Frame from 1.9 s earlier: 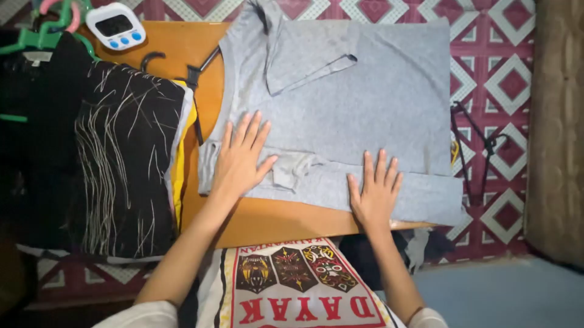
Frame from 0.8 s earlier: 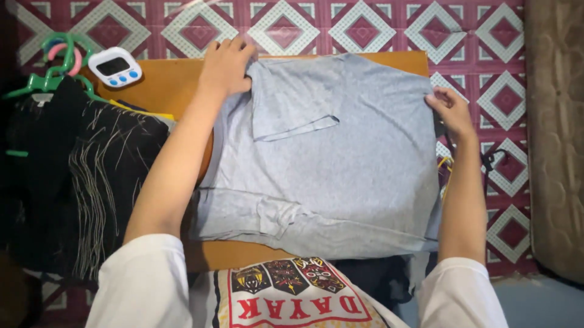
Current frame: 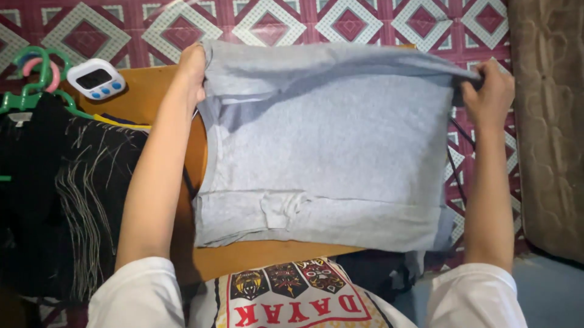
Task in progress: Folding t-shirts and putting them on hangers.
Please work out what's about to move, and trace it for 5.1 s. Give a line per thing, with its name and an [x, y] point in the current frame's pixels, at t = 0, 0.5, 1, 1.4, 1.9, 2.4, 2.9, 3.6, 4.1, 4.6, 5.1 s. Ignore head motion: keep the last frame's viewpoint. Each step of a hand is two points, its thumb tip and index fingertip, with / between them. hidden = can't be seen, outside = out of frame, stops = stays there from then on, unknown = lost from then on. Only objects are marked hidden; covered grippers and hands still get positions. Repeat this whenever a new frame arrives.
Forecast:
grey t-shirt with bicycle print: [324, 150] [320, 164] [320, 166] [309, 164] [318, 170] [319, 163] [325, 167] [316, 166] [286, 162] [298, 156] [296, 154]
black plastic hanger: [189, 178] [189, 178] [189, 178] [189, 178] [189, 178] [189, 178] [189, 178] [189, 178] [189, 178] [230, 94] [274, 74]
left hand: [207, 45]/[223, 44] [218, 93]/[204, 78] [235, 125]/[232, 119] [222, 122]/[223, 123] [212, 117]/[221, 104] [223, 105]/[218, 90] [277, 129]/[261, 94] [402, 260]/[420, 239] [288, 245]/[277, 211] [249, 170]/[235, 149] [224, 196]/[203, 172]
right hand: [465, 88]/[475, 82] [452, 140]/[452, 134] [440, 159]/[447, 150] [408, 117]/[421, 102] [298, 164]/[299, 157] [317, 118]/[323, 105] [441, 136]/[454, 128] [442, 138]/[432, 134] [391, 59]/[400, 42] [340, 149]/[352, 123] [390, 197]/[393, 193]

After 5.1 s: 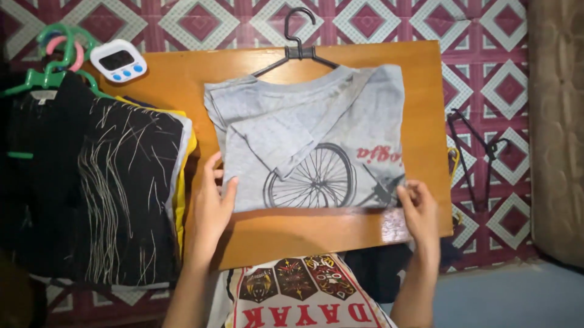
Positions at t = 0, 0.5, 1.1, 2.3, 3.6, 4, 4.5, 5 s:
grey t-shirt with bicycle print: [310, 141] [312, 154] [311, 153] [307, 152] [296, 157] [315, 155] [313, 153] [309, 153]
black plastic hanger: [299, 54] [308, 64] stops
left hand: [237, 179]/[216, 154] [249, 122]/[248, 109] [236, 141]/[220, 124] [259, 205]/[243, 195] [271, 204]/[249, 173] [284, 200]/[266, 171] [280, 203]/[261, 172] [286, 190]/[272, 167]
right hand: [400, 190]/[403, 186] [391, 113]/[397, 110] [396, 118]/[401, 106] [264, 122]/[269, 98] [209, 95]/[219, 83] [259, 160]/[237, 141] [342, 128]/[347, 98] [414, 148]/[418, 133]

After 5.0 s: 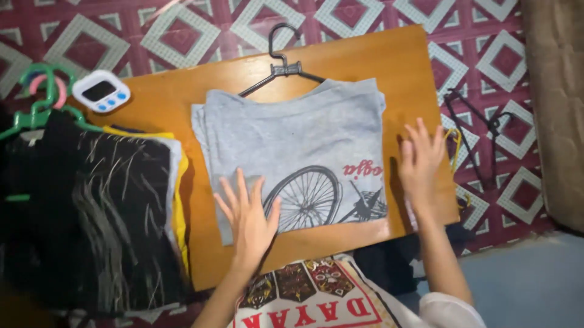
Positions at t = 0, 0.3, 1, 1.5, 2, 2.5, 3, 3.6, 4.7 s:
grey t-shirt with bicycle print: [297, 159] [286, 159] [292, 153] [294, 155] [297, 156] [295, 161] [292, 157] [290, 159] [294, 172]
black plastic hanger: [286, 69] [286, 69] [286, 69] [286, 69] [281, 66] [272, 75] [266, 81] stops
left hand: [277, 199]/[260, 178] [357, 108]/[348, 73] [303, 144]/[292, 112] [267, 198]/[247, 168] [217, 74]/[220, 74] [233, 93]/[233, 90] [269, 149]/[248, 121] [250, 153]/[241, 137] [271, 212]/[245, 181]
right hand: [405, 143]/[408, 127] [386, 117]/[381, 110] [330, 137]/[342, 109] [323, 183]/[330, 155] [283, 63]/[293, 49] [278, 80]/[280, 60] [301, 137]/[312, 108] [337, 134]/[338, 127] [347, 147]/[370, 122]

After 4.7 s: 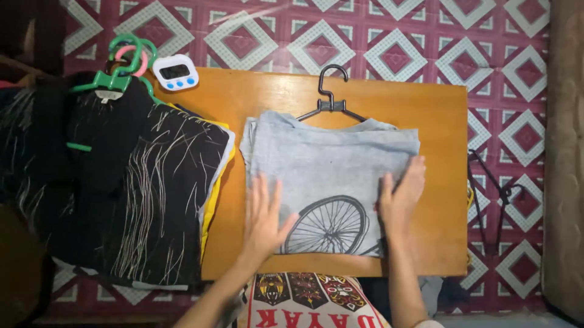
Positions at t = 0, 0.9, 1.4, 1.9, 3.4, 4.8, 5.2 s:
grey t-shirt with bicycle print: [328, 187] [443, 140] [360, 140] [356, 143] [320, 174] [339, 174] [336, 173]
black plastic hanger: [331, 106] [387, 93] [277, 145] [278, 144] [320, 79] [360, 87] [363, 83]
left hand: [300, 219]/[284, 184] [335, 64]/[343, 46] [279, 67]/[293, 64] [356, 228]/[372, 205] [329, 214]/[324, 182] [305, 125]/[289, 99] [316, 91]/[313, 89]
right hand: [381, 176]/[407, 157] [530, 212]/[558, 221] [341, 230]/[345, 220] [380, 195]/[398, 177] [317, 131]/[319, 124] [385, 103]/[392, 95] [374, 95]/[375, 93]

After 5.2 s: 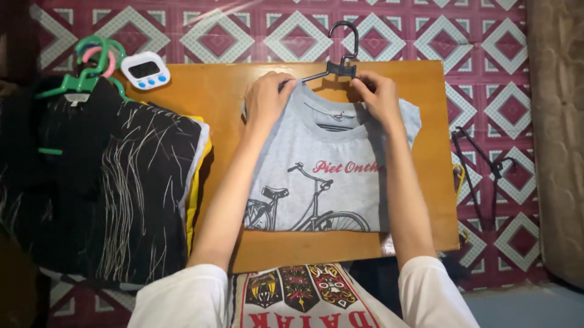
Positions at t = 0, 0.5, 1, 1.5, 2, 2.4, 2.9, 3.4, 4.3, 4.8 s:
grey t-shirt with bicycle print: [324, 164] [328, 159] [328, 160] [326, 166] [326, 165] [331, 164] [336, 156] [331, 164] [327, 164] [337, 172]
black plastic hanger: [340, 69] [339, 75] [339, 75] [339, 75] [339, 75] [339, 75] [339, 75] [339, 75] [339, 75] [336, 88]
left hand: [294, 82]/[291, 80] [324, 158]/[315, 126] [304, 141]/[292, 115] [304, 168]/[298, 142] [305, 178]/[291, 146] [309, 188]/[309, 163] [307, 172]/[298, 147] [320, 176]/[320, 147] [309, 199]/[297, 167] [290, 199]/[281, 170]
right hand: [354, 81]/[356, 79] [347, 90]/[363, 70] [360, 167]/[383, 146] [346, 168]/[371, 149] [324, 179]/[340, 154] [336, 175]/[347, 155] [315, 171]/[322, 148] [330, 175]/[341, 151] [326, 187]/[333, 161] [392, 224]/[397, 200]

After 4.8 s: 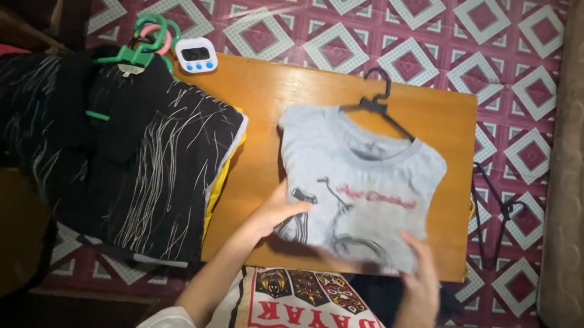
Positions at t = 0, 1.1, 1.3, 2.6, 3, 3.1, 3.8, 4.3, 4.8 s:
grey t-shirt with bicycle print: [358, 187] [137, 162] [136, 167] stops
black plastic hanger: [373, 106] [136, 55] [143, 55] stops
black t-shirt with white lettering: hidden hidden hidden [473, 303] [283, 172] [281, 163] [317, 175] [312, 177] [326, 172]
left hand: [308, 205]/[303, 176] [46, 168]/outside [198, 177]/[157, 148] [349, 239]/[353, 194] [352, 193]/[362, 174] [339, 182]/[349, 165] [330, 174]/[338, 155] [327, 178]/[352, 152] [376, 97]/[369, 85]
right hand: [403, 248]/[410, 226] [190, 226]/[199, 189] [218, 184]/[217, 172] [547, 327]/[559, 311] [582, 246]/[583, 241] [549, 263]/[538, 261] [482, 276]/[474, 268] [565, 325]/outside outside

